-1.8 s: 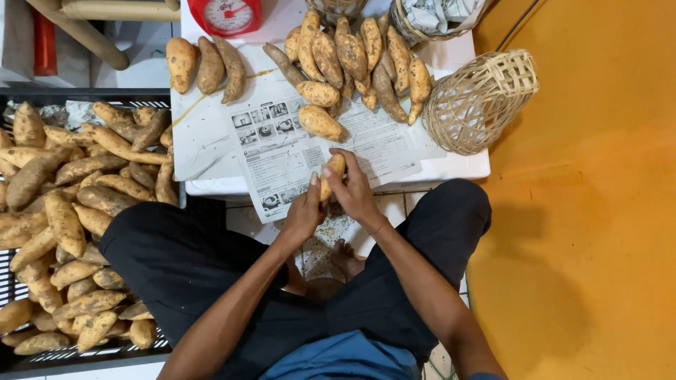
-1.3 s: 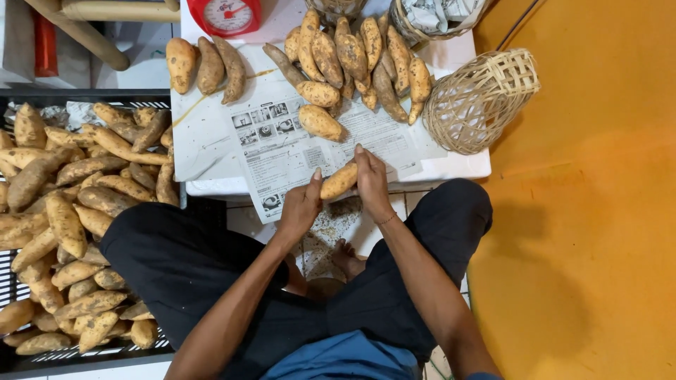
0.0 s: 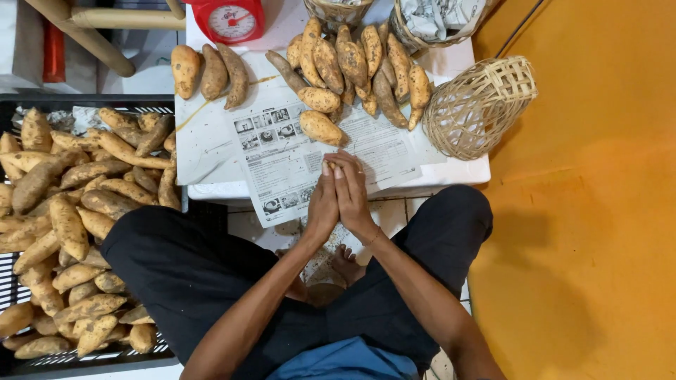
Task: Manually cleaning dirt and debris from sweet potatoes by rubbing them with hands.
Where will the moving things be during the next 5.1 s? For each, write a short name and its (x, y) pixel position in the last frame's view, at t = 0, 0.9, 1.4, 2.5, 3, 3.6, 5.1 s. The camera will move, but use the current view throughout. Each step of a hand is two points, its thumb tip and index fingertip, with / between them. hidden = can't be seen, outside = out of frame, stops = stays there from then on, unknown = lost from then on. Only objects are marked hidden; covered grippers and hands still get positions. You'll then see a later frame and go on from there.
small tapered orange sweet potato: (333, 175) (312, 170) (317, 157) (189, 109) (191, 108) (185, 111) (185, 111)
plump yellow sweet potato: (321, 128) (321, 128) (321, 128) (321, 128) (321, 128) (321, 128) (325, 178)
left hand: (326, 160)/(334, 164) (324, 160)/(317, 158) (334, 164)/(325, 158) (203, 125)/(179, 114) (194, 118)/(168, 104) (287, 158)/(281, 144) (300, 159)/(306, 160)
right hand: (337, 164)/(323, 158) (326, 175)/(327, 165) (326, 170)/(332, 154) (334, 171)/(331, 171) (344, 160)/(343, 168) (330, 150)/(345, 128) (339, 180)/(337, 157)

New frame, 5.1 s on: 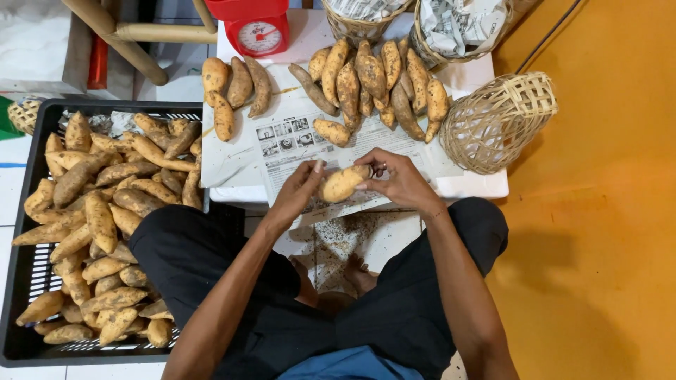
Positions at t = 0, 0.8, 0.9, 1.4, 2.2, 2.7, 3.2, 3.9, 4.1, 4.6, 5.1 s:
plump yellow sweet potato: (344, 183) (349, 187) (352, 192) (349, 192) (345, 180) (348, 199) (342, 193) (347, 190) (351, 188) (366, 215) (350, 192)
left hand: (322, 164)/(327, 166) (353, 211)/(349, 178) (356, 214)/(349, 182) (355, 210)/(344, 186) (332, 164)/(349, 176) (349, 182)/(354, 186) (332, 178)/(343, 189) (339, 180)/(354, 187) (339, 180)/(353, 186) (369, 194)/(373, 207) (345, 180)/(357, 184)
right hand: (358, 186)/(357, 163) (342, 186)/(351, 168) (345, 176)/(353, 179) (333, 181)/(345, 179) (350, 171)/(355, 145) (352, 161)/(340, 145) (343, 176)/(332, 159) (348, 179)/(349, 156) (341, 181)/(353, 156) (396, 153)/(366, 183) (341, 178)/(344, 159)

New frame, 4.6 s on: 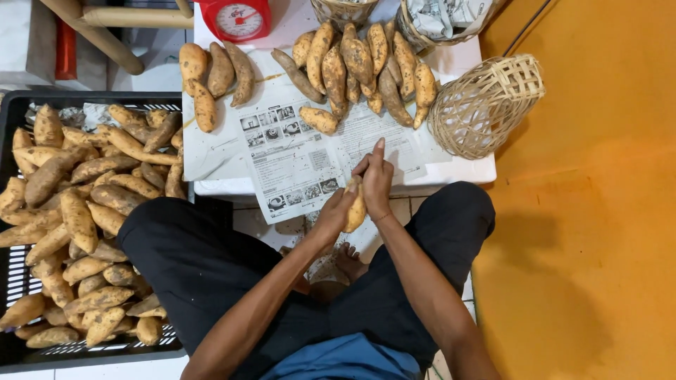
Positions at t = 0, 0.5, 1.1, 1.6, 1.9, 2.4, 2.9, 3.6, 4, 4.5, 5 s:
plump yellow sweet potato: (355, 207) (338, 185) (346, 213) (324, 191) (332, 201) (349, 208) (321, 186) (333, 194) (351, 209) (320, 186) (334, 194)
left hand: (357, 186)/(361, 198) (333, 172)/(345, 176) (352, 187)/(355, 197) (326, 191)/(322, 176) (337, 171)/(347, 184) (345, 185)/(353, 200) (314, 165)/(326, 169) (333, 167)/(342, 183) (363, 191)/(357, 204) (308, 164)/(325, 171) (335, 170)/(343, 187)
right hand: (383, 144)/(354, 175) (329, 171)/(331, 151) (381, 145)/(349, 178) (314, 189)/(317, 163) (336, 170)/(334, 159) (382, 139)/(359, 179) (321, 179)/(323, 153) (330, 168)/(326, 164) (385, 146)/(355, 182) (324, 180)/(318, 157) (337, 169)/(329, 148)

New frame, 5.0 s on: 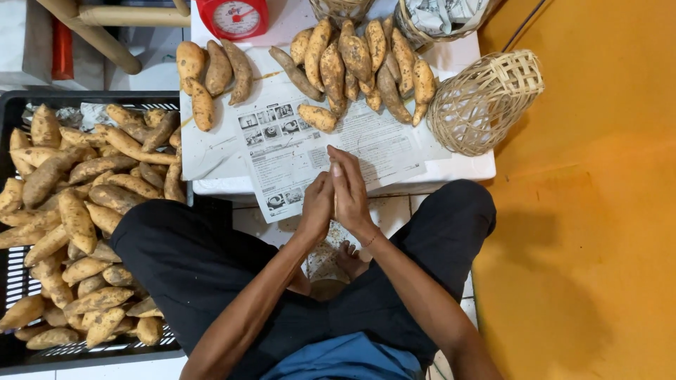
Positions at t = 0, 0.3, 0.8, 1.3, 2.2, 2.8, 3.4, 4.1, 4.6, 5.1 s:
plump yellow sweet potato: (334, 192) (351, 203) (328, 185) (330, 177) (309, 173) (340, 198) (327, 175) (337, 194) (347, 192) (291, 163)
left hand: (334, 167)/(343, 184) (348, 180)/(359, 198) (317, 165)/(329, 176) (317, 160)/(329, 177) (286, 156)/(306, 162) (327, 167)/(343, 184) (316, 156)/(333, 171) (335, 164)/(346, 179) (348, 174)/(353, 185) (277, 150)/(297, 158)
right hand: (336, 166)/(328, 145) (379, 143)/(356, 174) (342, 164)/(336, 148) (329, 171)/(335, 142) (316, 180)/(320, 155) (334, 156)/(336, 165) (340, 165)/(332, 150) (343, 155)/(334, 152) (375, 144)/(344, 154) (299, 202)/(299, 167)

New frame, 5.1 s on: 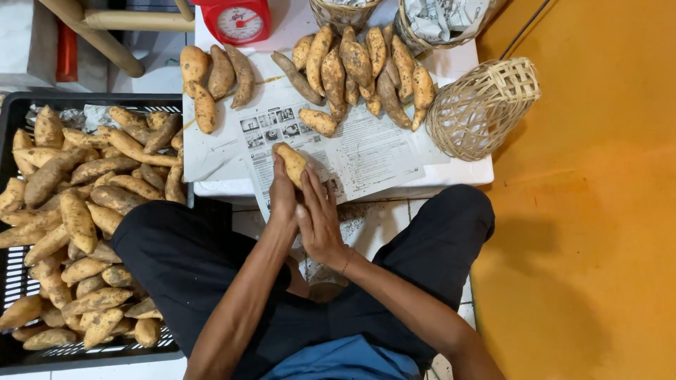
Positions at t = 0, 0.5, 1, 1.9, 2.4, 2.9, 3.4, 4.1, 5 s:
plump yellow sweet potato: (293, 166) (334, 185) (352, 203) (336, 192) (352, 203) (303, 166) (338, 183) (342, 176) (333, 179)
left hand: (279, 153)/(298, 160) (328, 167)/(340, 177) (347, 180)/(357, 197) (327, 172)/(340, 183) (360, 188)/(357, 194) (284, 151)/(299, 164) (326, 163)/(339, 177) (332, 165)/(345, 175) (320, 160)/(337, 174)
right hand: (300, 205)/(300, 170) (342, 167)/(336, 139) (391, 142)/(347, 176) (345, 164)/(339, 141) (394, 145)/(353, 174) (314, 185)/(320, 158) (342, 154)/(324, 151) (350, 157)/(345, 141) (342, 161)/(338, 136)

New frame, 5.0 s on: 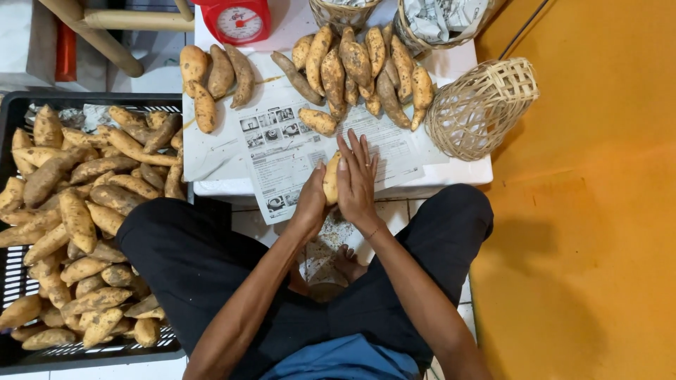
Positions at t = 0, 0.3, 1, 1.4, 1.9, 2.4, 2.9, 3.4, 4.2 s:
plump yellow sweet potato: (333, 178) (335, 189) (333, 176) (323, 213) (337, 186) (336, 188) (328, 195) (340, 167) (343, 182)
left hand: (320, 160)/(337, 173) (314, 164)/(329, 180) (324, 155)/(328, 143) (351, 192)/(340, 207) (350, 145)/(344, 178) (341, 150)/(336, 180) (340, 157)/(324, 185) (343, 160)/(329, 140) (339, 145)/(358, 146)
right hand: (341, 161)/(337, 136) (358, 172)/(337, 142) (332, 184)/(336, 167) (328, 236)/(316, 226) (322, 204)/(321, 197) (314, 198)/(324, 181) (309, 214)/(313, 202) (342, 175)/(351, 172) (333, 203)/(337, 196)

